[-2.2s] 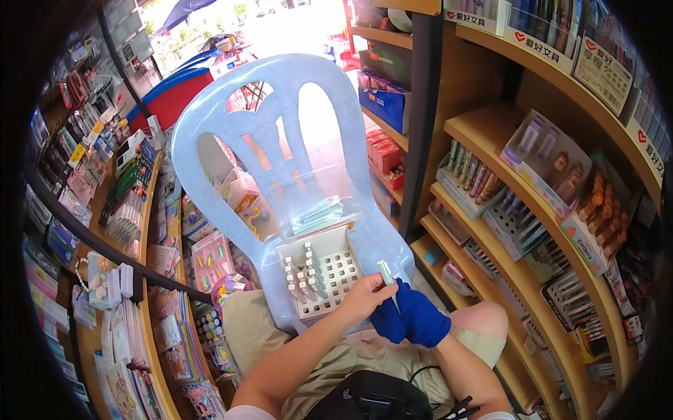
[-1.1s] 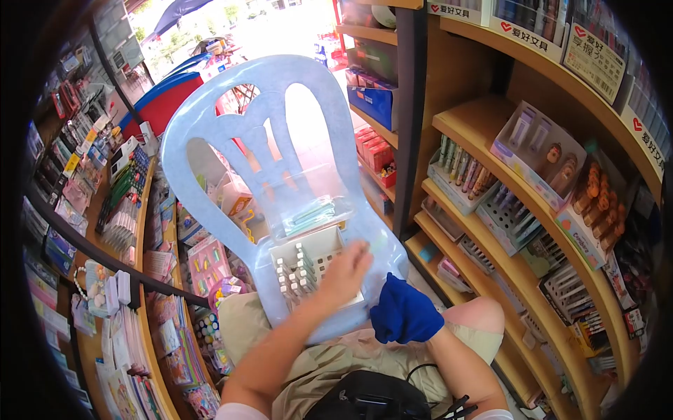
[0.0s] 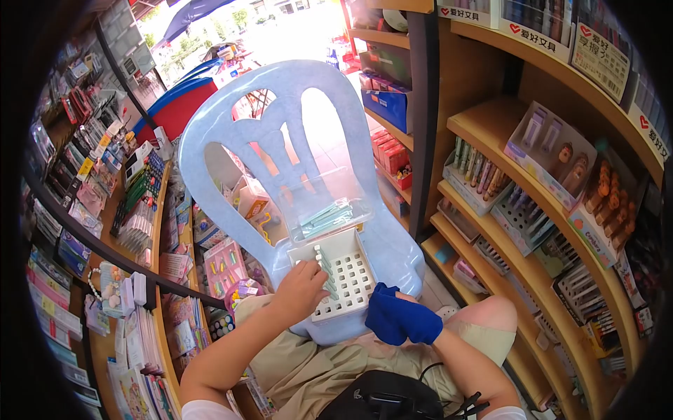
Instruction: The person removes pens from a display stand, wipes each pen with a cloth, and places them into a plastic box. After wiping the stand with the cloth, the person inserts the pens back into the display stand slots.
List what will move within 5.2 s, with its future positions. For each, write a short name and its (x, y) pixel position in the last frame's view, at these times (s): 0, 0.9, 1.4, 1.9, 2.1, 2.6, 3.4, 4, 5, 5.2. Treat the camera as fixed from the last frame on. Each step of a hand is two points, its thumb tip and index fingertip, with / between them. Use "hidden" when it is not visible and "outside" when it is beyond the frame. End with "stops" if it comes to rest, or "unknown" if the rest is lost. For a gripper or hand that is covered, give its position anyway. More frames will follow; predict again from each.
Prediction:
blue cloth: (401, 317) (401, 317) (402, 317) (401, 316) (401, 317) (414, 317) (417, 317) (420, 305) stops
mint green pen: hidden hidden hidden hidden (321, 283) (403, 331) (403, 306) (395, 284) (341, 209) (344, 209)
left hand: (326, 297)/(324, 281) (326, 294)/(330, 275) (330, 294)/(324, 278) (333, 293)/(324, 280) (325, 285)/(316, 275) (397, 316)/(393, 305) (397, 283)/(394, 283) (390, 283)/(393, 279) (337, 223)/(334, 220) (333, 218)/(334, 216)
right hand: (382, 299)/(382, 302) (382, 301)/(379, 307) (380, 303)/(382, 309) (380, 302)/(380, 306) (380, 300)/(381, 305) (393, 292)/(383, 297) (401, 289)/(389, 293) (408, 288)/(402, 289) (395, 306)/(405, 300) (394, 307)/(404, 300)

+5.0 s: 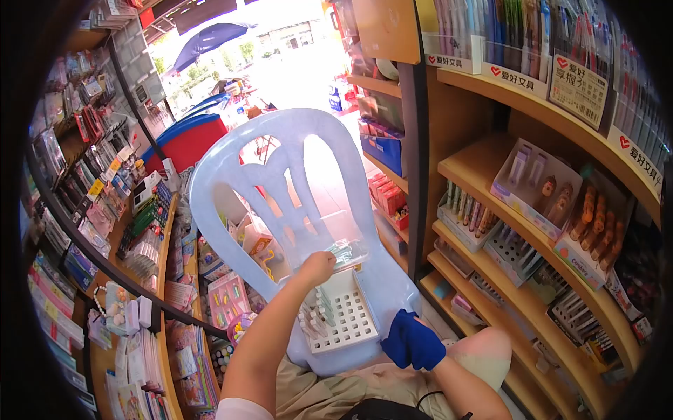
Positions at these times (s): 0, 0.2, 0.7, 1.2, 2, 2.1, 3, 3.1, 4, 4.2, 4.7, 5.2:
blue cloth: (412, 342) (413, 343) (400, 348) (390, 352) (391, 352) (392, 352) (393, 349) (395, 351) (402, 350) (408, 340) stops
mint green pen: hidden hidden hidden hidden (324, 312) (325, 312) (352, 325) (364, 329) (391, 349) (397, 340) stops
left hand: (336, 263)/(334, 260) (332, 259)/(333, 256) (324, 317)/(321, 309) (325, 319)/(321, 310) (322, 316)/(318, 307) (320, 315)/(316, 305) (336, 320)/(342, 307) (353, 320)/(359, 309) (380, 332)/(374, 313) (391, 358)/(378, 346) (399, 362)/(401, 363) (397, 355)/(404, 356)
right hand: (389, 339)/(399, 334) (388, 340)/(398, 333) (384, 327)/(382, 331) (369, 340)/(376, 348) (369, 341)/(377, 348) (370, 341)/(379, 347) (377, 327)/(367, 332) (379, 330)/(369, 335) (390, 326)/(378, 330) (392, 329)/(382, 330) (401, 320)/(396, 321) (401, 313)/(400, 313)

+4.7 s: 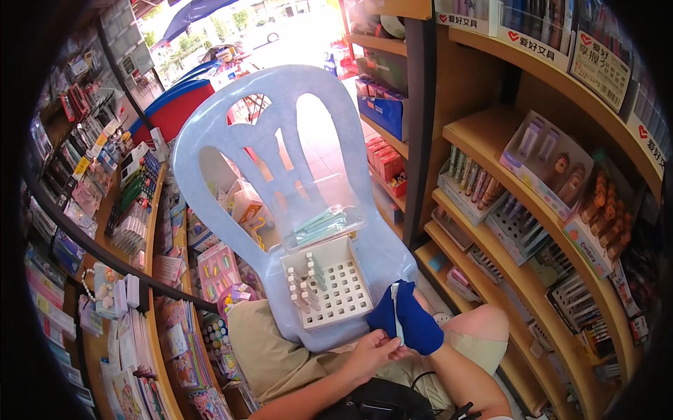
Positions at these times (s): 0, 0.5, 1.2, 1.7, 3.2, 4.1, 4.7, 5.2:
blue cloth: (408, 318) (410, 314) (404, 318) (404, 323) (403, 318) (386, 329) stops
mint green pen: (397, 315) (400, 315) (385, 300) (385, 307) (338, 215) hidden hidden hidden
left hand: (396, 339)/(399, 340) (394, 332)/(401, 333) (386, 327)/(381, 328) (379, 293)/(373, 274) (325, 227)/(329, 218) (316, 283)/(311, 269) (308, 272)/(305, 262) (308, 272)/(306, 261)
right hand: (399, 294)/(394, 295) (401, 287)/(398, 287) (386, 301)/(384, 297) (385, 301)/(379, 295) (392, 294)/(391, 295) (365, 322)/(360, 319) stops

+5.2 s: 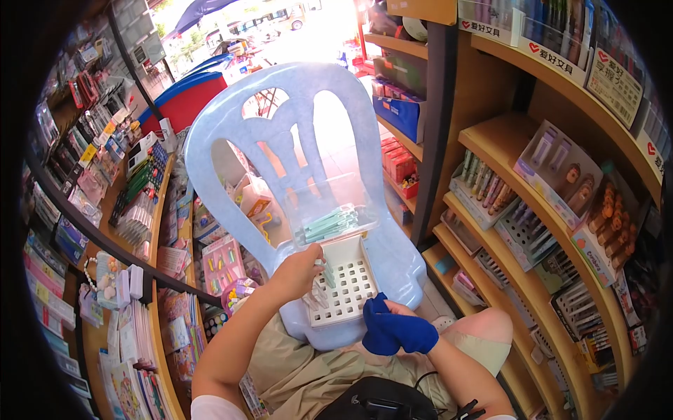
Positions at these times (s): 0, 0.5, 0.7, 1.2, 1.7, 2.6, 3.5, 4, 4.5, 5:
blue cloth: (397, 328) (398, 328) (400, 327) (408, 331) (414, 316) (426, 313) (419, 313) (399, 325) stops
mint green pen: (328, 274) (336, 266) (343, 267) (402, 327) (410, 315) (416, 319) (333, 224) hidden hidden hidden
mint green pen: hidden hidden hidden (330, 272) (330, 272) (330, 272) (330, 272) (329, 268) (327, 264) (388, 306)
left hand: (320, 270)/(318, 259) (320, 267)/(317, 255) (330, 264)/(323, 252) (391, 306)/(390, 300) (417, 345)/(402, 334) (404, 343)/(400, 331) (315, 236)/(315, 230) (326, 276)/(324, 263) (321, 261)/(317, 251) (379, 291)/(377, 282)
right hand: (377, 316)/(370, 314) (378, 319)/(367, 313) (383, 307)/(375, 307) (396, 303)/(382, 299) (411, 292)/(405, 293) (415, 287)/(415, 290) (413, 287)/(410, 288) (381, 305)/(372, 302) (379, 307)/(372, 307) (395, 295)/(384, 296)

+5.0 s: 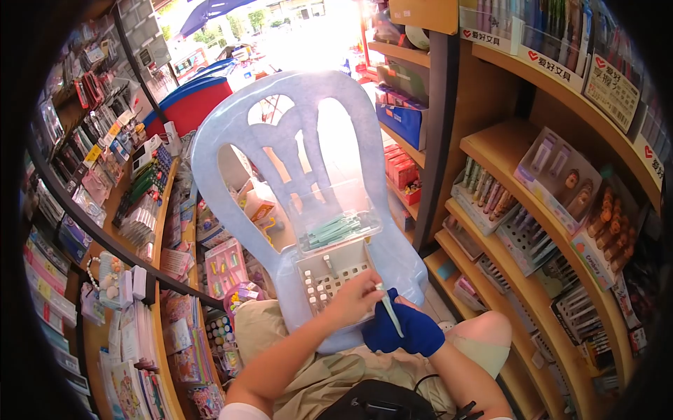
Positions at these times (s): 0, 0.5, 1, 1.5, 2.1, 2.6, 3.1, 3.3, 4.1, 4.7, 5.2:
blue cloth: (404, 328) (431, 326) (428, 317) (428, 319) (420, 316) (406, 317) (406, 316) (405, 316) (428, 318) (421, 317) (419, 324)
mint green pen: (390, 310) (417, 338) (421, 324) (414, 293) (345, 228) hidden hidden hidden hidden hidden hidden
mint green pen: (330, 266) (330, 266) (330, 266) (330, 266) (330, 266) (332, 268) (329, 262) (334, 245) (417, 321) (406, 298) (399, 284)
left hand: (381, 295)/(380, 286) (417, 328)/(420, 304) (418, 343)/(413, 344) (412, 310)/(411, 317) (332, 236)/(330, 233) (323, 267)/(328, 258) (323, 259)/(324, 248) (323, 245)/(321, 233) (413, 325)/(405, 296) (410, 328)/(407, 325) (408, 281)/(399, 282)
right hand: (397, 299)/(386, 300) (430, 288)/(407, 297) (427, 287)/(424, 289) (427, 285)/(414, 291) (397, 313)/(399, 300) (385, 319)/(381, 309) (383, 320)/(378, 309) (384, 319)/(379, 308) (421, 292)/(411, 294) (410, 294)/(405, 295) (405, 299)/(393, 296)

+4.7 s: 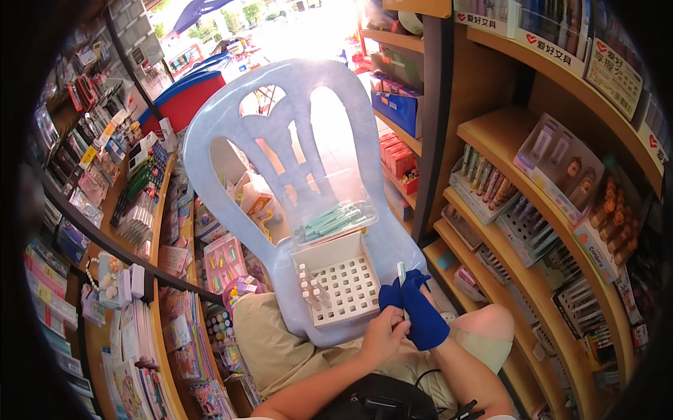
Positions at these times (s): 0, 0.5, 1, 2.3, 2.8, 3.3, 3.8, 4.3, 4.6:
blue cloth: (419, 310) (417, 317) (412, 314) (394, 317) (396, 320) (419, 319) (425, 307) (425, 307) (418, 314)
mint green pen: (404, 290) (396, 276) (330, 208) hidden hidden hidden hidden hidden hidden
pale pink pen: hidden hidden hidden (319, 293) (366, 296) (408, 331) (419, 319) (406, 272) (340, 210)
left hand: (408, 320)/(405, 318) (405, 272)/(396, 274) (315, 202)/(308, 204) (314, 289)/(308, 278) (357, 284)/(346, 276) (397, 305)/(399, 290) (417, 333)/(406, 326) (399, 296)/(393, 285) (332, 222)/(328, 213)
right hand: (407, 286)/(403, 287) (402, 291)/(389, 288) (402, 293)/(395, 296) (378, 303)/(375, 309) (386, 307)/(374, 308) (407, 292)/(394, 293) (420, 286)/(420, 291) (406, 282)/(405, 286) (405, 287)/(405, 298)

